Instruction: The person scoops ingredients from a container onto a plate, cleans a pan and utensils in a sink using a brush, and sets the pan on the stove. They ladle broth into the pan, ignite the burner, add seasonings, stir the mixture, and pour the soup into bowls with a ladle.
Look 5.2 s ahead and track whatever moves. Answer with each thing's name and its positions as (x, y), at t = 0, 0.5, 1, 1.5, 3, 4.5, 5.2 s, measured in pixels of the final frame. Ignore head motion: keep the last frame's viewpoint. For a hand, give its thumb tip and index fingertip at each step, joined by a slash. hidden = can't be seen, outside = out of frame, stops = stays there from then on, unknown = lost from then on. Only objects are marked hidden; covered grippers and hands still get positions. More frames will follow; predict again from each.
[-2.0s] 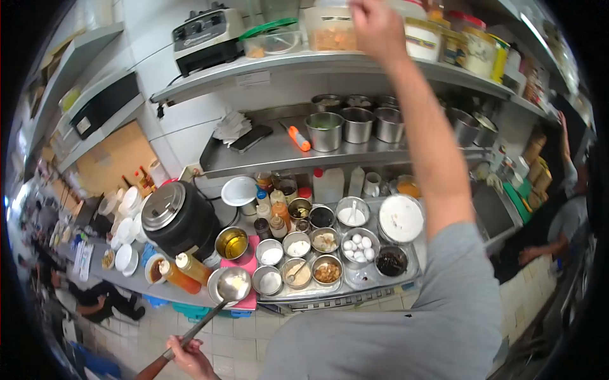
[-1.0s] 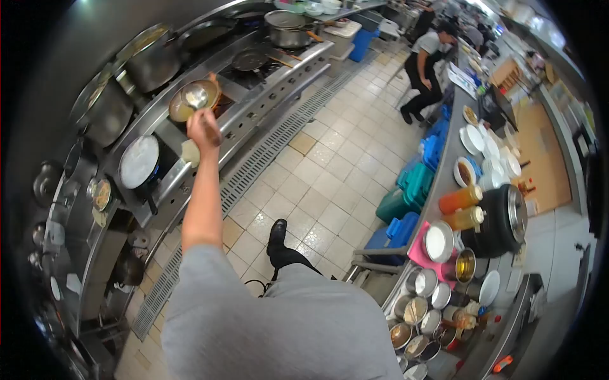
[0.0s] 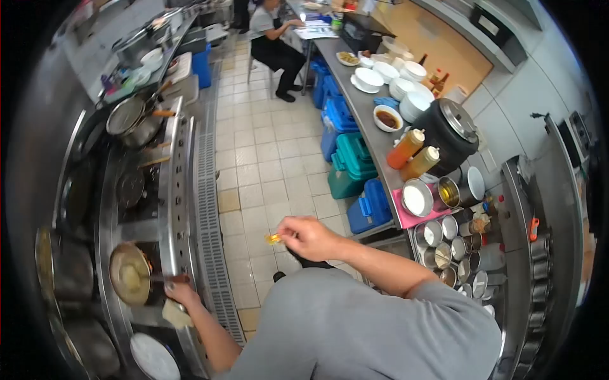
small yellow wrapped seasoning cube: (274, 238) (215, 195) (190, 204) (141, 247) hidden hidden hidden
white bowl on a white plate: (368, 80) (368, 80) (368, 80) (368, 80) (368, 80) (362, 72) (355, 65)
left hand: (176, 273)/(169, 274) (210, 200)/(209, 194) (188, 211)/(184, 207) (141, 244)/(138, 247) (124, 92)/(113, 88) (355, 66)/(353, 62) (364, 42)/(365, 43)
right hand: (284, 234)/(284, 232) (227, 193)/(220, 188) (196, 200)/(182, 196) (144, 240)/(133, 239) (301, 95)/(303, 95) (395, 79)/(398, 84) (388, 77)/(387, 81)

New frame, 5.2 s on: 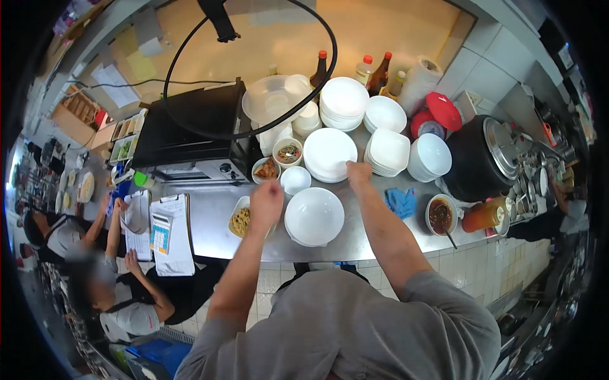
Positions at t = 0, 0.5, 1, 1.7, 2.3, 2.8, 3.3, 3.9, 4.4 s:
round white plate: (330, 152) (347, 165) (378, 228) (377, 226) (377, 226) (372, 230) hidden hidden hidden
thin white paper liner: hidden hidden (320, 157) (386, 223) (385, 229) hidden hidden hidden hidden
white soup bowl: (344, 97) (344, 97) (344, 97) (346, 98) (376, 103) (375, 222) hidden hidden hidden
left hand: (280, 186)/(278, 183) (287, 129)/(285, 127) (317, 162)/(314, 158) (380, 228)/(384, 209) (374, 258)/(375, 242) (368, 244)/(369, 234) (384, 284)/(378, 284) (460, 281)/(455, 275) (529, 253)/(528, 251)
right hand: (348, 161)/(353, 165) (361, 174)/(358, 172) (398, 236)/(396, 233) (370, 114)/(367, 106) (402, 126)/(395, 118) (391, 260)/(391, 250) (449, 350)/(446, 345) outside (526, 346)/(525, 346)

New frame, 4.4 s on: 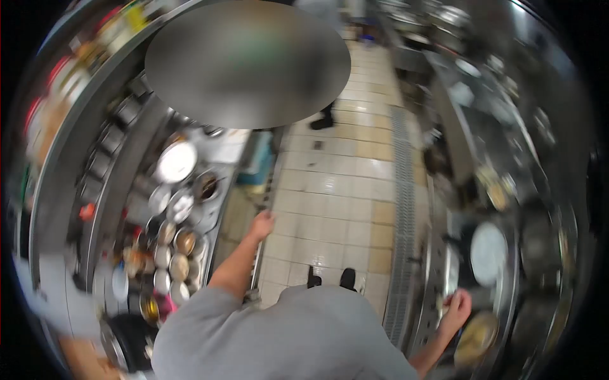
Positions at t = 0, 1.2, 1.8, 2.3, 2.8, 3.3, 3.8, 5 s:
steel strainer bowl: hidden (192, 112) (183, 105) (361, 119) (461, 89) (490, 106) (499, 123) (492, 143)
left hand: (273, 214)/(271, 214) (280, 231)/(283, 234) (388, 138)/(389, 145) (420, 95)/(420, 101) (453, 76)/(454, 79) (481, 95)/(482, 97) (491, 112)/(492, 113) (487, 133)/(487, 134)
right hand: (457, 290)/(454, 290) (202, 99)/(205, 96) (190, 93)/(191, 93) (339, 104)/(337, 110) (476, 100)/(473, 103) (524, 139)/(521, 141) (511, 136)/(509, 140) (488, 137)/(490, 142)

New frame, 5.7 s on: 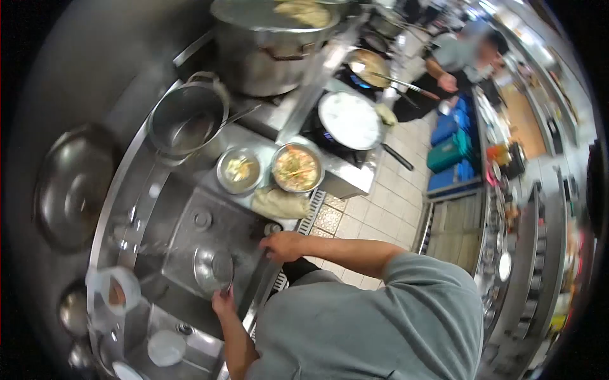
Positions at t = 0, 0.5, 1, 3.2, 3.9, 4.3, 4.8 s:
steel strainer bowl: (214, 270) (173, 244) (191, 240) (224, 253) stops
left hand: (215, 284)/(213, 279) (163, 251)/(161, 244) (180, 258)/(178, 248) (275, 293)/(270, 299) (375, 263)/(371, 272) (409, 253)/(404, 257) (398, 231)/(394, 232)
right hand: (271, 255)/(265, 246) (246, 265)/(237, 257) (269, 262)/(259, 253) (425, 171)/(420, 174) (426, 87)/(420, 90) (432, 91)/(424, 86) (430, 94)/(430, 96)

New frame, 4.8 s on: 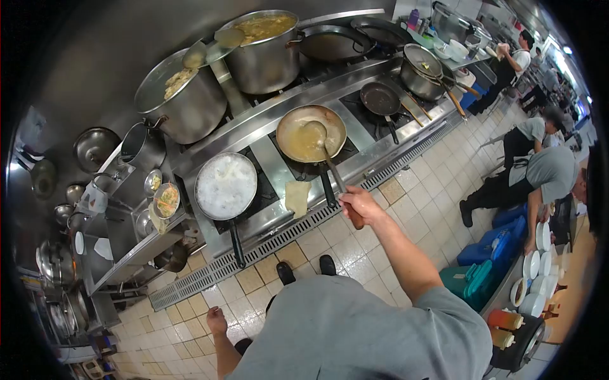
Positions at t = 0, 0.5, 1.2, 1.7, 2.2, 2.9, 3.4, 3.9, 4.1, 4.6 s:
long steel ladle with wooden handle: (334, 171) (344, 169) (342, 163) (347, 161) (333, 168) (347, 163) (344, 166) (345, 168) (344, 160) (335, 167)
left hand: (220, 307)/(219, 305) (252, 306)/(251, 306) (245, 314)/(244, 313) (244, 310)/(242, 311) (253, 320)/(252, 319) (243, 300)/(243, 300) (253, 314)/(251, 310) (286, 261)/(284, 257) (301, 237)/(304, 234) (349, 178)/(357, 182)
right hand: (341, 191)/(342, 194) (350, 192)/(348, 186) (359, 197)/(353, 185) (360, 183)/(362, 175) (349, 183)/(349, 185) (364, 186)/(358, 183) (352, 191)/(349, 188) (354, 189)/(351, 190) (355, 190)/(351, 180) (363, 199)/(361, 187)

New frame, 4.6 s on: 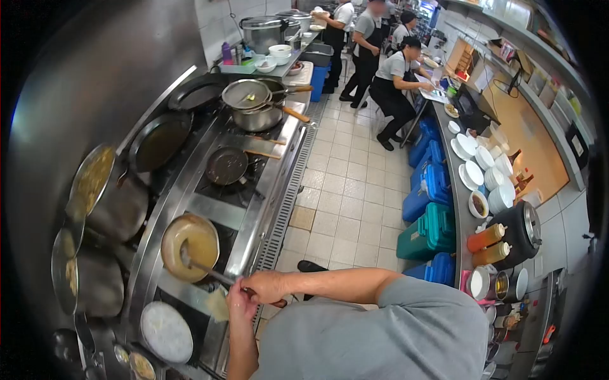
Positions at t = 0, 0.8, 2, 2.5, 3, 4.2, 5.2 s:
long steel ladle with wooden handle: (219, 276) (217, 224) (229, 234) (240, 224) (238, 227) (240, 233) (237, 228)
golden frying pan with black handle: (190, 247) (192, 240) (188, 231) (196, 230) (197, 228) (199, 224) (204, 212)
left hand: (236, 277)/(246, 273) (228, 278)/(228, 279) (254, 261)/(258, 256) (215, 262)/(207, 263) (219, 263)/(211, 261) (219, 254)/(215, 251) (229, 249)/(235, 253)
right hand: (254, 296)/(246, 285) (250, 226)/(246, 224) (263, 238)/(251, 235) (264, 233)/(266, 233) (259, 235)/(261, 236) (253, 242)/(258, 246) (251, 236)/(256, 242)

